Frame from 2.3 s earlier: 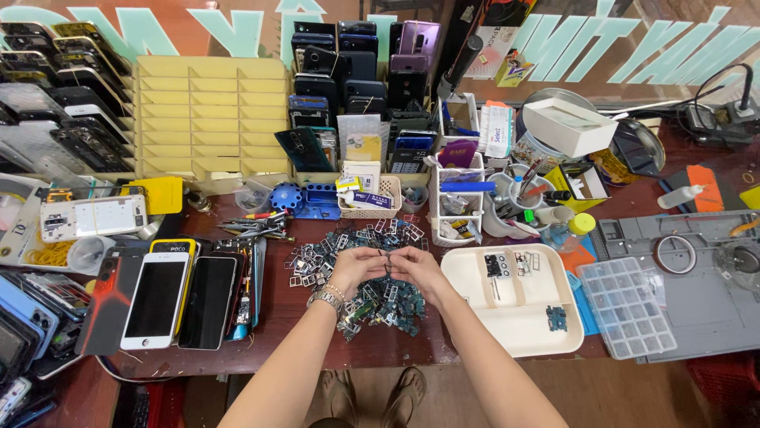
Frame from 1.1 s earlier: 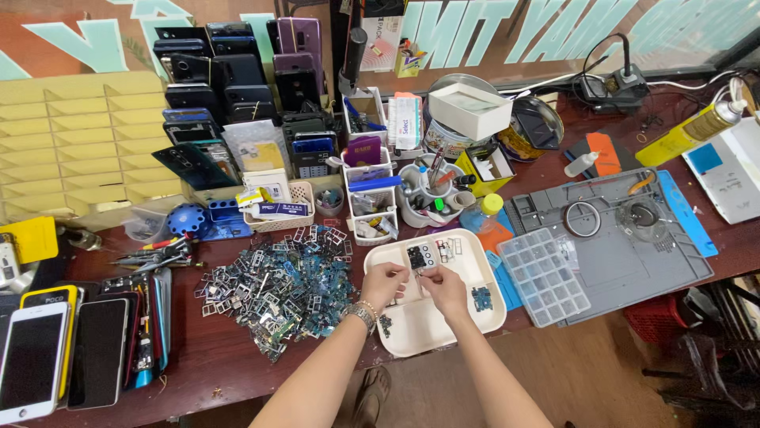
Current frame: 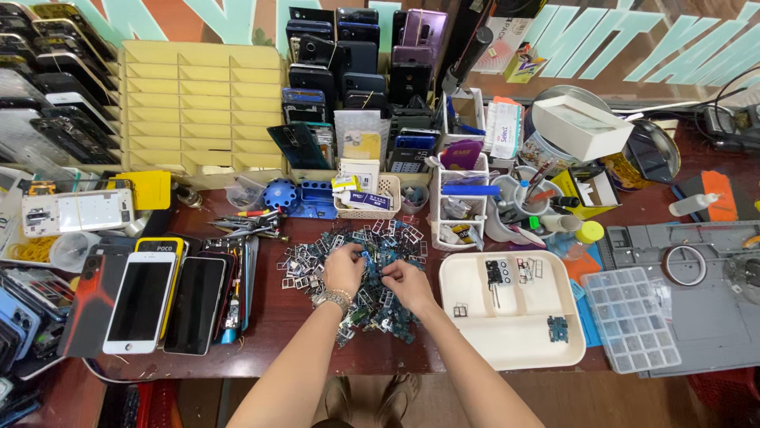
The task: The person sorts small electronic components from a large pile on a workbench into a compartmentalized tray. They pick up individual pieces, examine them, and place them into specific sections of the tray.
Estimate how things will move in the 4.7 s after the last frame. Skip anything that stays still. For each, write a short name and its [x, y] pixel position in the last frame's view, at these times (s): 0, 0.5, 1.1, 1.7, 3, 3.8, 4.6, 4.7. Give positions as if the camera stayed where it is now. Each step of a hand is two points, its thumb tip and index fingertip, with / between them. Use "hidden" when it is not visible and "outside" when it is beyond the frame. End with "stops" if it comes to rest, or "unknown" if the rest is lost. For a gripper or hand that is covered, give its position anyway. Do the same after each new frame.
small black camera lens cover: hidden [370, 267] [418, 272] [485, 288] hidden hidden hidden hidden
left hand: [362, 260]/[360, 250] [367, 268]/[363, 265] [411, 272]/[413, 268] [477, 286]/[478, 282] [374, 265]/[376, 259] [360, 277]/[363, 273] [378, 266]/[380, 265] [382, 266]/[381, 263]
right hand: [385, 280]/[387, 274] [381, 262]/[377, 266] [425, 271]/[422, 263] [491, 292]/[489, 287] [411, 281]/[410, 274] [379, 279]/[386, 274] [392, 279]/[393, 275] [393, 280]/[394, 276]

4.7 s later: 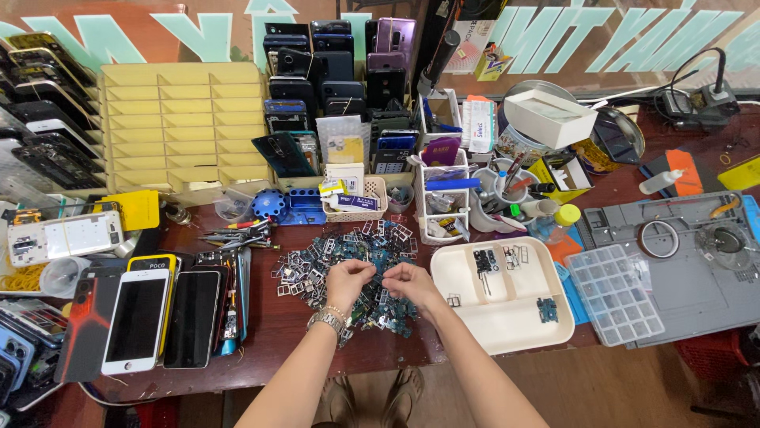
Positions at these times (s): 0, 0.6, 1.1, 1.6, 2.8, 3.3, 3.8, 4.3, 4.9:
small blue circuit board: [379, 275] [367, 276] [384, 277] [471, 290] [551, 320] stops
teal circuit board with silver shield: hidden hidden hidden hidden hidden hidden [398, 288] [403, 282] [406, 271]
left hand: [374, 268]/[373, 266] [361, 271]/[361, 267] [377, 275]/[377, 269] [458, 281]/[460, 280] [401, 268]/[407, 270] [373, 283]/[377, 280] [389, 290]/[392, 286] [394, 280]/[397, 277] [397, 268]/[402, 263]
right hand: [386, 282]/[386, 278] [401, 308]/[407, 286] [393, 279]/[395, 274] [474, 293]/[471, 291] [431, 287]/[430, 283] [397, 306]/[404, 290] [405, 284]/[406, 284] [410, 274]/[406, 271] [416, 270]/[412, 267]

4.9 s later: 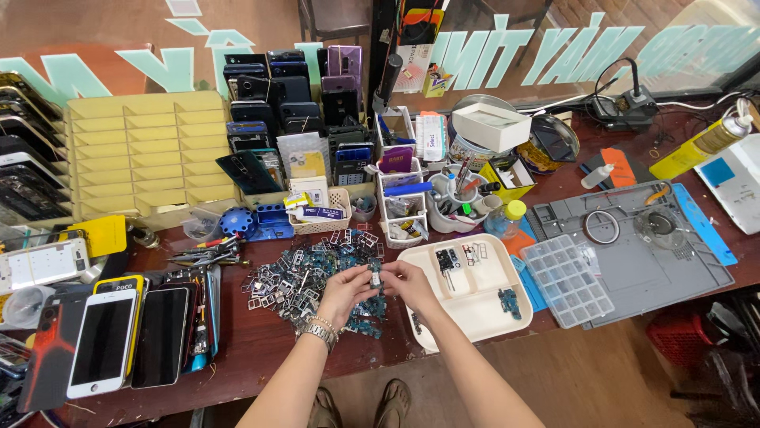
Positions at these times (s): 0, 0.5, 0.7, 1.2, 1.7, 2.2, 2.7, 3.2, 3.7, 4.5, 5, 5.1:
teal circuit board with silver shield: [375, 277] [379, 273] [382, 274] [434, 286] [508, 299] stops
left hand: [367, 274]/[373, 270] [365, 272]/[369, 267] [372, 272]/[377, 267] [429, 288]/[427, 281] [491, 307]/[493, 304] [453, 275]/[458, 276] [340, 272]/[345, 269] [332, 281]/[336, 278] [334, 281]/[337, 278] [346, 284]/[349, 279] [329, 280]/[332, 274] [328, 281]/[331, 277]
right hand: [385, 274]/[381, 272] [394, 271]/[390, 271] [392, 273]/[388, 272] [438, 289]/[436, 289] [513, 305]/[517, 292] [466, 275]/[469, 269] [378, 292]/[375, 284] [352, 303]/[363, 298] [356, 297]/[360, 291] [356, 293]/[360, 295] [342, 293]/[346, 274] [342, 291]/[344, 273]

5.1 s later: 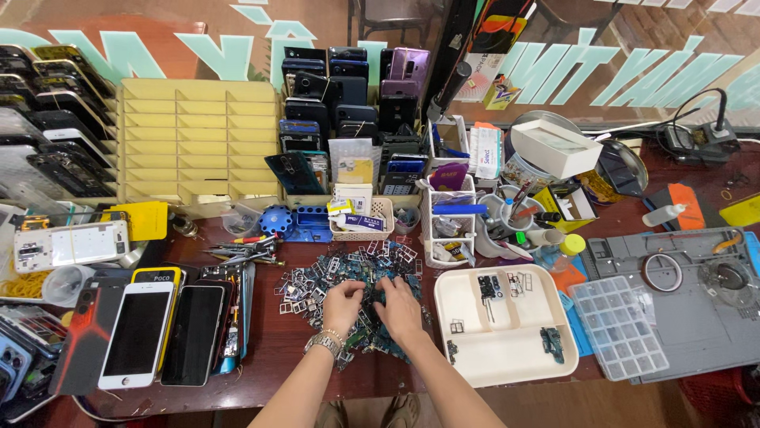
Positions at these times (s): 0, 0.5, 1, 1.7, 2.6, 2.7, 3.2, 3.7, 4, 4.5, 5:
tiny black component: [376, 295] [377, 292] [463, 296] hidden hidden hidden hidden hidden hidden hidden hidden
silver SIM card tray: hidden hidden hidden hidden hidden [362, 303] [364, 291] [375, 292] [411, 291] [515, 286] [495, 282]
left hand: [361, 291]/[364, 286] [372, 294]/[374, 289] [456, 304]/[456, 301] [452, 295]/[455, 291] [341, 294]/[341, 291] [342, 295]/[344, 291] [357, 294]/[358, 290] [373, 293]/[373, 290] [410, 291]/[407, 286] [508, 290]/[510, 284] [486, 283]/[490, 278]
right hand: [376, 305]/[380, 288] [381, 295]/[384, 293] [467, 297]/[464, 294] [463, 289]/[464, 283] [362, 312]/[371, 305] [365, 305]/[372, 302] [372, 286]/[367, 286] [377, 287]/[372, 281] [416, 290]/[414, 287] [517, 288]/[518, 283] [501, 274]/[502, 268]

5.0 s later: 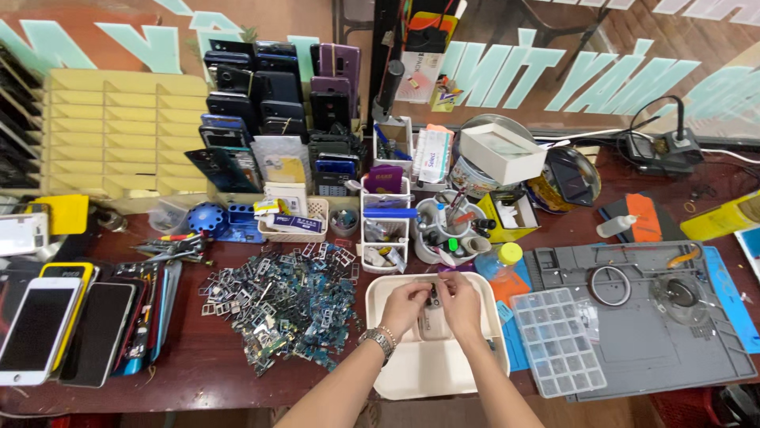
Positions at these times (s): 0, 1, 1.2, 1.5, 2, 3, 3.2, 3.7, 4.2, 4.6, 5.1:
metal SIM tray frame: hidden hidden [285, 306] [293, 300] [313, 301] hidden hidden hidden hidden hidden hidden
blue circuit board with thin cable: hidden hidden hidden hidden [329, 298] [349, 280] [367, 289] [433, 324] [478, 344] [478, 344] [484, 347]
left hand: [426, 292]/[432, 287] [261, 297]/[265, 293] [263, 296]/[266, 292] [277, 298]/[279, 293] [304, 300]/[305, 294] [323, 280]/[328, 277] [346, 293]/[348, 292] [403, 334]/[406, 331] [441, 341]/[444, 333] [467, 354]/[472, 340] [400, 304]/[402, 302]
right hand: [440, 283]/[443, 277] [278, 315]/[291, 305] [286, 308]/[295, 303] [299, 305]/[306, 305] [319, 312]/[325, 290] [348, 283]/[346, 276] [368, 287]/[367, 281] [430, 327]/[432, 320] [483, 348]/[482, 339] [488, 345]/[495, 334] [407, 306]/[410, 300]

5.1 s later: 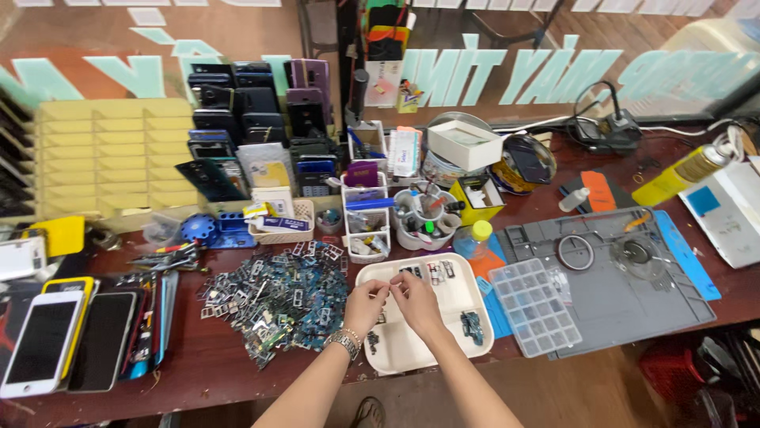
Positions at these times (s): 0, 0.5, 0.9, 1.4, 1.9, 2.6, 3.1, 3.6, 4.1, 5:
dark-edged SIM card tray: hidden hidden [327, 312] [323, 298] [350, 287] [443, 281] [428, 276] hidden hidden hidden
left hand: [386, 288]/[388, 288] [291, 290]/[291, 286] [303, 297]/[308, 294] [318, 300]/[320, 296] [348, 293]/[349, 289] [428, 284]/[430, 281] [420, 284]/[421, 278] [379, 273]/[383, 270] [299, 283]/[299, 274] [309, 280]/[308, 272]
right hand: [392, 288]/[395, 283] [328, 302]/[327, 298] [325, 322]/[329, 305] [332, 284]/[331, 282] [353, 291]/[353, 283] [443, 283]/[444, 283] [434, 273]/[439, 268] [384, 271]/[386, 269] [327, 285]/[329, 275] [318, 291]/[320, 278]

